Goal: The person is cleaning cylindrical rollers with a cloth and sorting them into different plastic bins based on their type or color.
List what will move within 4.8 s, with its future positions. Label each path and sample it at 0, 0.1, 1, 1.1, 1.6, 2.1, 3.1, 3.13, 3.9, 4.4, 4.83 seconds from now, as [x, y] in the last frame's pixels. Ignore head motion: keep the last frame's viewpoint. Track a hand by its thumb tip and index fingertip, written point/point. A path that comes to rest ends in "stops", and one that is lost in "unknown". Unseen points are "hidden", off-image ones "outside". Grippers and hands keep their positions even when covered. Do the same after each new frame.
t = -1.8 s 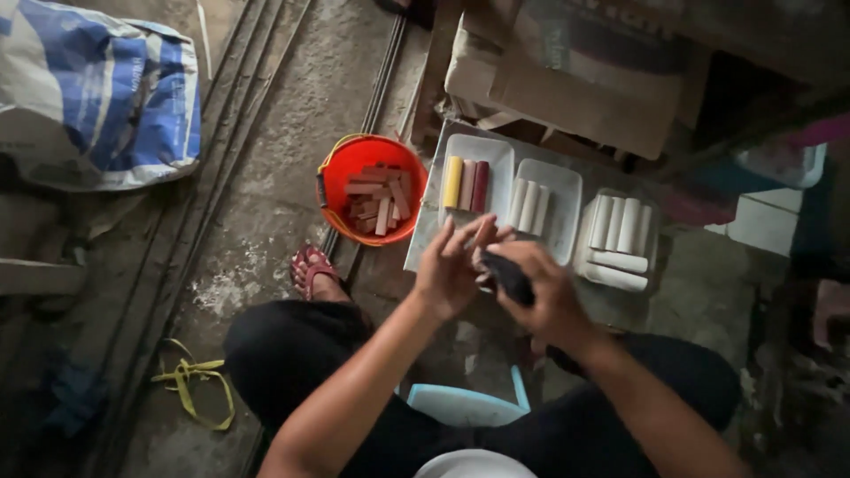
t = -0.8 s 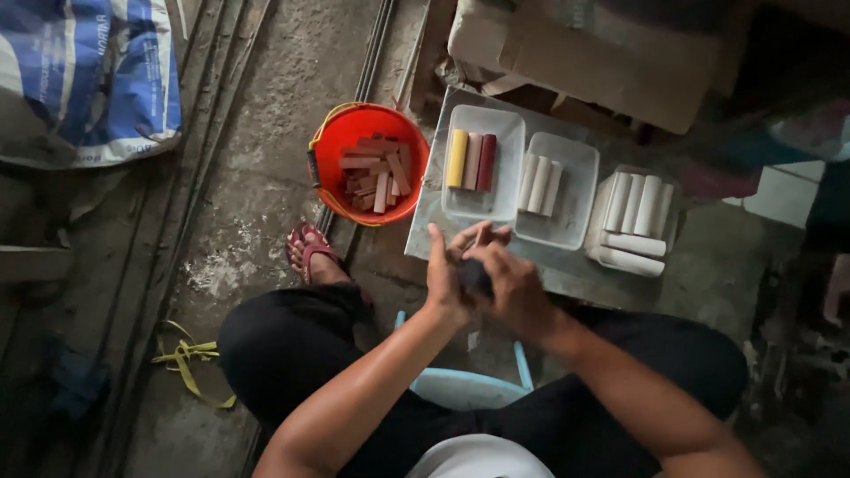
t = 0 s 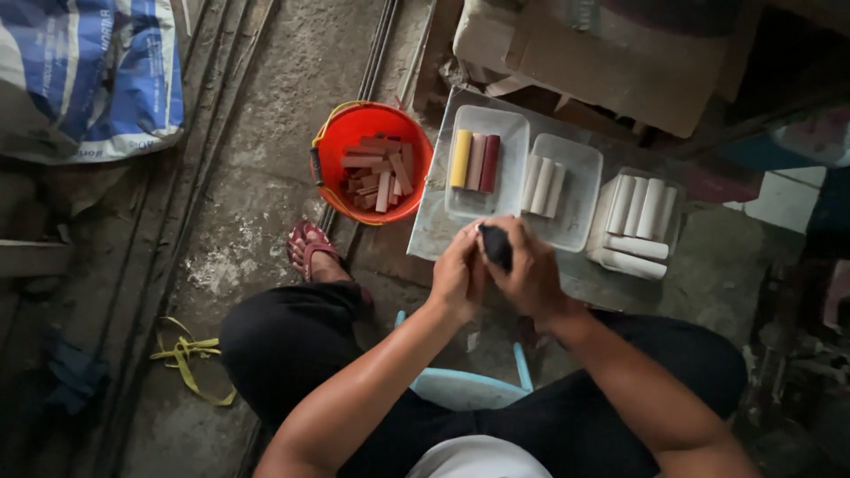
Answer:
dark cleaning cloth: [495, 247] [477, 284] [504, 293] [515, 274] [514, 289] [526, 291] [513, 292] [514, 291] [499, 262] [495, 290] [476, 323]
reddish-brown roller: [470, 243] [469, 243] [462, 250] [465, 248] [505, 237] [516, 244] [484, 171] [483, 171] [477, 163] stops
left hand: [471, 228]/[483, 218] [469, 223]/[481, 216] [452, 222]/[458, 213] [454, 219]/[462, 207] [498, 248]/[498, 237] [511, 254]/[522, 245] [513, 278]/[509, 274] [512, 277]/[509, 273] [487, 253]/[487, 240] [485, 255]/[485, 242] [380, 170]/[386, 181]
right hand: [477, 252]/[486, 226] [460, 286]/[465, 253] [490, 299]/[473, 274] [495, 277]/[490, 257] [490, 249]/[492, 252] [510, 272]/[512, 225] [486, 202]/[487, 151] [485, 201]/[484, 150] [498, 240]/[494, 228] [478, 308]/[487, 264] [498, 329]/[461, 317]

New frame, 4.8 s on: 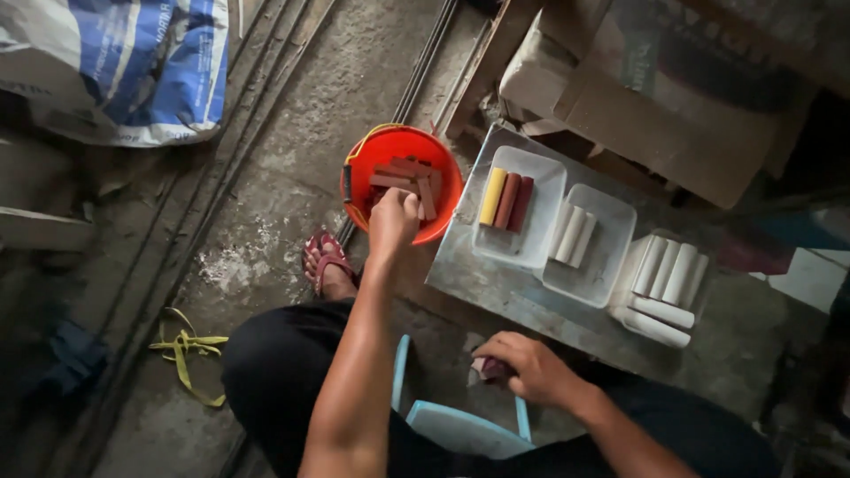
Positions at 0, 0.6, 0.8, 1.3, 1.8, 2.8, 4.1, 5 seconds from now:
dark cleaning cloth: [490, 368] [480, 380] [481, 377] [499, 376] [545, 322] [500, 366] [542, 341] [556, 336]
reddish-brown roller: hidden hidden hidden [399, 167] [472, 273] [487, 312] hidden [537, 314]
left hand: [412, 199]/[416, 210] [432, 195]/[420, 199] [427, 185]/[420, 191] [395, 146]/[422, 131] [475, 262]/[492, 237] [456, 275]/[509, 281] [519, 291]/[536, 280] [565, 352]/[551, 316]
right hand: [512, 377]/[476, 359] [487, 388]/[465, 362] [486, 384]/[467, 361] [513, 382]/[487, 358] [546, 329]/[552, 299] [480, 358]/[493, 345] [526, 319]/[523, 323] [536, 342]/[550, 289]

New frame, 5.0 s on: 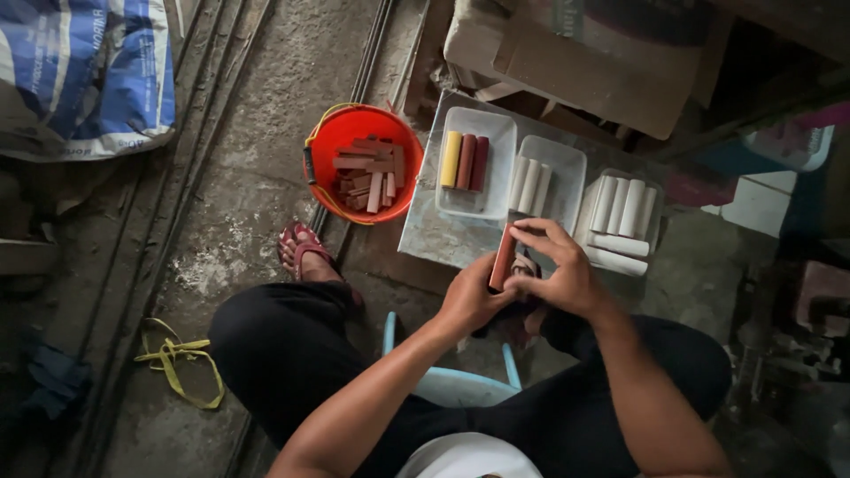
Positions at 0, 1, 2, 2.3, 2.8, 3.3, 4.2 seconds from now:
dark cleaning cloth: [521, 276] [507, 274] [481, 320] [473, 339] [475, 329] [492, 285] [543, 237]
reddish-brown roller: [502, 259] [464, 165] stops
white roller: hidden hidden hidden hidden hidden [384, 102] [507, 247]
left hand: [529, 288]/[515, 259] [516, 290]/[503, 262] [378, 197]/[370, 177] [379, 174]/[380, 175] [368, 190]/[365, 186] [390, 119]/[377, 102] [476, 210]/[521, 207]
right hand: [501, 282]/[507, 231] [467, 192]/[463, 150] [493, 341]/[458, 305] [503, 357]/[453, 328] [502, 345]/[455, 319] [494, 306]/[480, 261] [535, 232]/[547, 203]

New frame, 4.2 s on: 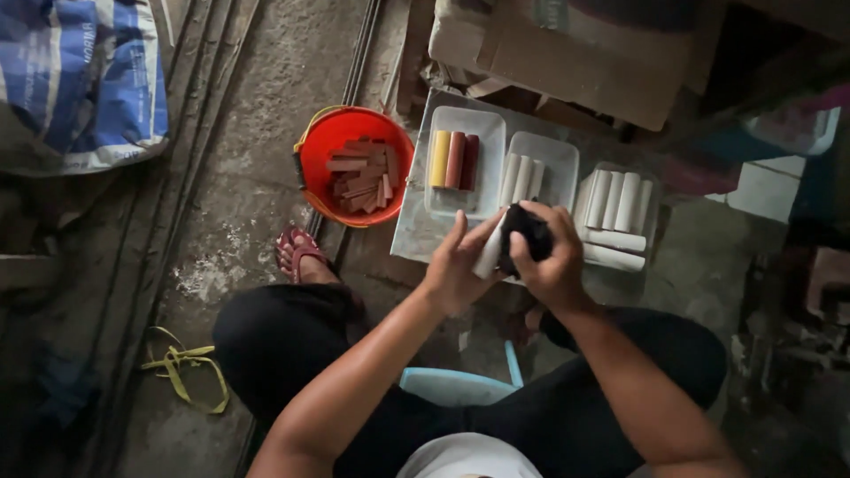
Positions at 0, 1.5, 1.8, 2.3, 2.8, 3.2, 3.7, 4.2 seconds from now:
dark cleaning cloth: [526, 238] [469, 276] [488, 240] [467, 272] [472, 268] [514, 243] [496, 249] [517, 277]
white roller: [491, 248] [464, 237] [469, 263] [462, 241] [462, 248] [459, 237] [474, 260] [509, 253]
left hand: [458, 212]/[505, 206] [419, 211]/[477, 206] [432, 219]/[485, 218] [421, 218]/[476, 214] [425, 218]/[477, 216] [461, 215]/[475, 197] [474, 225]/[501, 222] [521, 256]/[514, 239]
right hand: [518, 232]/[529, 202] [451, 278]/[458, 253] [477, 245]/[487, 223] [455, 271]/[461, 248] [456, 270]/[464, 246] [506, 244]/[510, 227] [490, 245]/[495, 221] [512, 243]/[515, 221]

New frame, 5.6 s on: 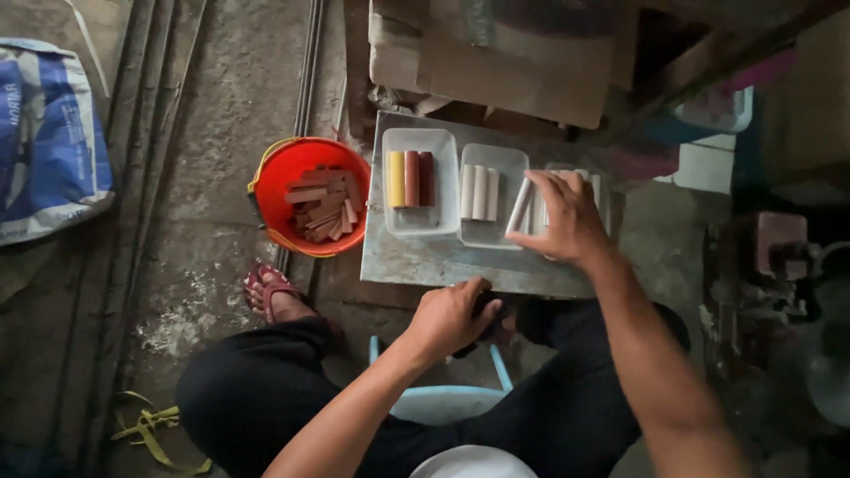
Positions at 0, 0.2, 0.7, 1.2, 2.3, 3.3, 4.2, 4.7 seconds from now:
dark cleaning cloth: [483, 319] [487, 314] [489, 311] [474, 297] [444, 335] [445, 332] [440, 339] [448, 335]
white roller: [519, 207] [503, 204] [493, 195] stops
left hand: [494, 306]/[484, 288] [497, 310]/[483, 293] [496, 312]/[478, 301] [468, 271]/[463, 255] [440, 410]/[428, 375] outside [352, 205]/[344, 206] [319, 179]/[319, 175]
right hand: [512, 238]/[525, 173] [501, 230]/[502, 179] [489, 222]/[494, 183] [456, 346]/[450, 255] [452, 347]/[427, 316] [451, 337]/[427, 317] [467, 344]/[419, 329] [481, 336]/[428, 323]

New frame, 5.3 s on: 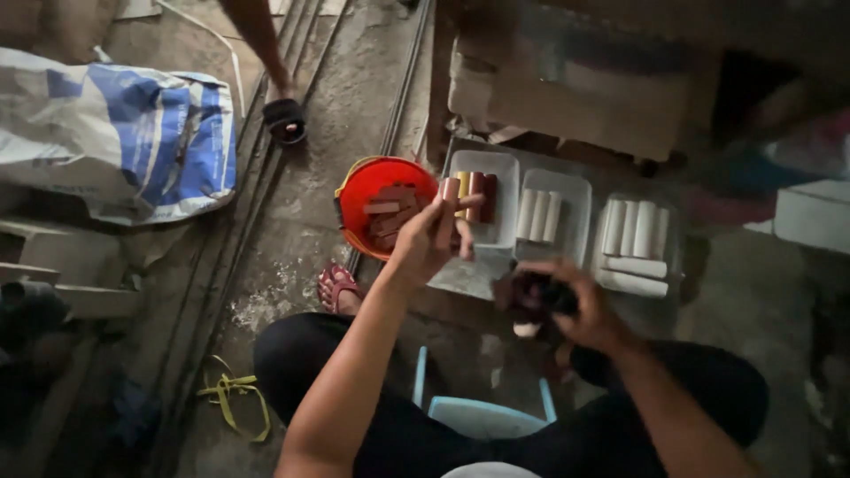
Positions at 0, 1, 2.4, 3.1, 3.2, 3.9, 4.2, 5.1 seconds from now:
dark cleaning cloth: [535, 297] [490, 264] [509, 241] [475, 288] [495, 256] [473, 287] [493, 253] [473, 302]
reddish-brown roller: [448, 211] hidden [480, 265] [473, 256] [474, 263] [462, 252] [471, 266] [475, 256]
left hand: [438, 196]/[477, 197] [444, 230]/[498, 218] [477, 242]/[502, 251] [466, 231]/[490, 222] [467, 232]/[493, 248] [445, 224]/[479, 216] [468, 230]/[493, 217] [470, 234]/[495, 218]
right hand: [543, 305]/[524, 267] [475, 277]/[474, 237] [495, 241]/[496, 220] [462, 297]/[456, 274] [500, 265]/[477, 231] [457, 290]/[449, 268] [479, 256]/[476, 235] [453, 314]/[448, 289]

